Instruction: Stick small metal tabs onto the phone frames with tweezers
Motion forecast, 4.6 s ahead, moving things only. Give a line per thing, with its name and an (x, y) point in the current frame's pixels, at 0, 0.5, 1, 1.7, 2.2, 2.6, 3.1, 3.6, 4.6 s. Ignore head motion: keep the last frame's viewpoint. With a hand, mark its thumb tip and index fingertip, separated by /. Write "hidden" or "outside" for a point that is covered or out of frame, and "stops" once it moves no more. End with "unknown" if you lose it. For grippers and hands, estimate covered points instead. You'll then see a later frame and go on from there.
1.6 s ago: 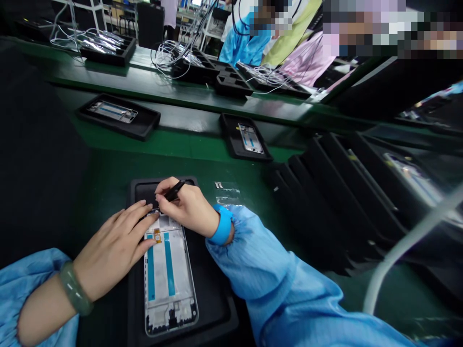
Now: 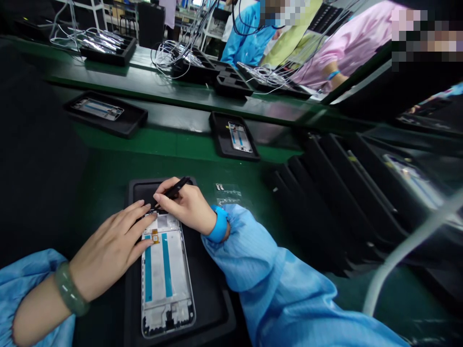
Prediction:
black tweezers: (172, 191) (168, 199) (166, 194) (168, 192) (176, 189) (180, 189) (187, 178) (205, 131) hidden
black tray with phone frame: (176, 263) (176, 263) (176, 263) (176, 263) (176, 263) (176, 263) (176, 266) (155, 109) (155, 109)
black tray with phone frame: (234, 136) (234, 136) (234, 136) (234, 136) (234, 136) (234, 136) (234, 136) (216, 127) (234, 151)
right hand: (156, 196)/(157, 195) (153, 203)/(152, 200) (151, 200)/(150, 197) (155, 197)/(154, 196) (158, 195)/(156, 193) (162, 187)/(162, 187) (183, 182)/(182, 177) (201, 133)/(205, 138) (239, 175)/(240, 169)

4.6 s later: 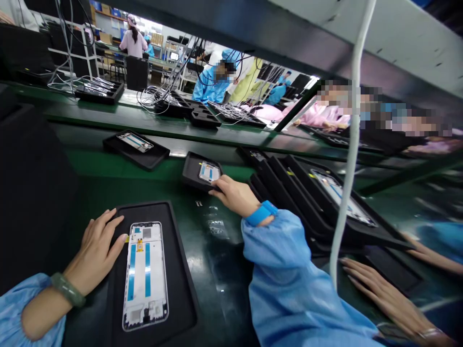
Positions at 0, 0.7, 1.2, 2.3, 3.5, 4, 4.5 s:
black tweezers: hidden hidden (223, 194) (218, 194) (186, 202) (183, 207) (170, 215)
black tray with phone frame: (203, 173) (158, 276) stops
small metal tab: (200, 203) (200, 203) (200, 203) (202, 206) (155, 221) (154, 227) (148, 234)
left hand: (122, 235)/(124, 217) (121, 231)/(113, 203) (120, 233)/(120, 207) (120, 235)/(118, 207) (144, 241)/(145, 230) (147, 247)/(148, 234) (141, 270)/(144, 245)
right hand: (211, 192)/(212, 187) (204, 268)/(202, 278) (210, 190)/(213, 194) (209, 191)/(210, 193) (173, 199)/(171, 199) (167, 206)/(167, 209) (156, 213)/(161, 217)

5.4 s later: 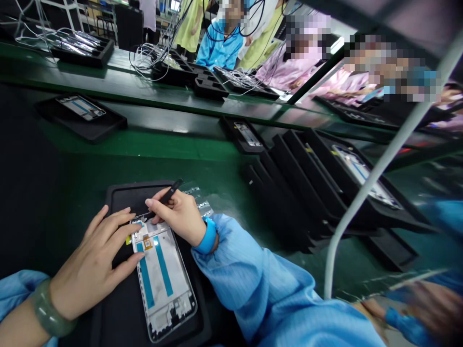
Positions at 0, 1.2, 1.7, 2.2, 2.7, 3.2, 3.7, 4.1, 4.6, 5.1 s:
black tweezers: (166, 197) (164, 188) (162, 191) (163, 194) (160, 203) (160, 194) (154, 200) (159, 197) stops
right hand: (146, 202)/(152, 204) (145, 197)/(148, 190) (143, 202)/(145, 198) (141, 204)/(145, 202) (143, 206)/(144, 203) (144, 200)/(145, 197) (140, 207)/(138, 205) (144, 202)/(146, 200) stops

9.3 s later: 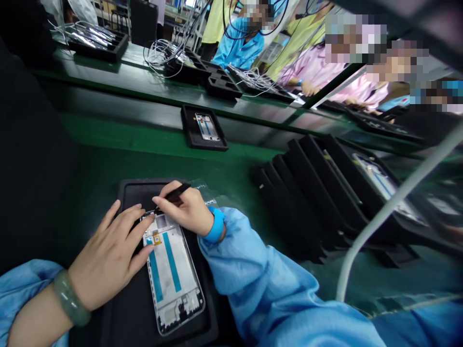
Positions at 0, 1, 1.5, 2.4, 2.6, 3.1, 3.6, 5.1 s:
black tweezers: (173, 196) (172, 201) (167, 202) (188, 170) (167, 187) (178, 119) (171, 100) hidden
black tray with phone frame: (167, 262) (167, 262) (167, 262) (167, 262) (167, 267) (150, 184) (99, 93) (99, 93)
black tray with phone frame: (204, 127) (204, 127) (204, 127) (204, 127) (204, 127) (204, 127) (184, 112) (155, 246)
left hand: (151, 246)/(155, 218) (150, 246)/(156, 217) (150, 246)/(157, 217) (150, 242)/(157, 224) (152, 243)/(156, 221) (119, 212)/(113, 183) (130, 219)/(128, 192) (110, 202)/(101, 175)
right hand: (155, 200)/(159, 200) (152, 209)/(154, 205) (151, 208)/(153, 204) (174, 173)/(169, 169) (170, 187)/(165, 178) (175, 128)/(176, 127) (161, 109)/(167, 107) (191, 345)/(187, 344)

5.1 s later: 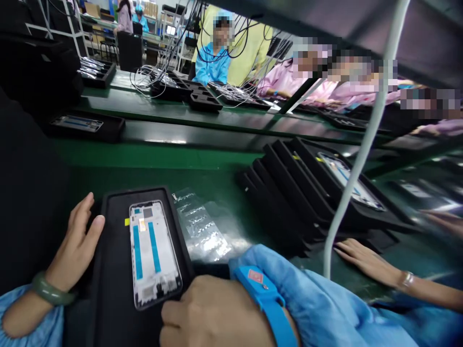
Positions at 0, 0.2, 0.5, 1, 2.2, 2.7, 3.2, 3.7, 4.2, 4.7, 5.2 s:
black tweezers: hidden hidden (207, 185) (191, 184) (184, 199) (180, 197) (169, 194) (166, 197) (171, 194) (171, 195) (164, 202)
black tray with phone frame: (145, 255) (151, 270) stops
small metal tab: (174, 197) (174, 197) (174, 197) (174, 197) (150, 215) (150, 214) (142, 215) (142, 215) (143, 210) (143, 212) (139, 217)
left hand: (102, 218)/(92, 194) (112, 225)/(100, 196) (110, 226)/(101, 197) (204, 261)/(198, 230) (153, 222)/(148, 229) (154, 220)/(149, 229) (135, 252)/(136, 226) (134, 250)/(137, 228) (135, 241)/(143, 220) (136, 240)/(135, 222) (137, 241)/(135, 225)
right hand: (181, 346)/(177, 346) (189, 248)/(186, 261) (202, 174)/(198, 187) (180, 186)/(183, 185) (162, 208)/(162, 202) (161, 207)/(163, 200) (152, 200)/(153, 195) (148, 201)/(151, 197) (155, 193)/(156, 193) (153, 196)/(155, 194) (147, 207)/(147, 203)

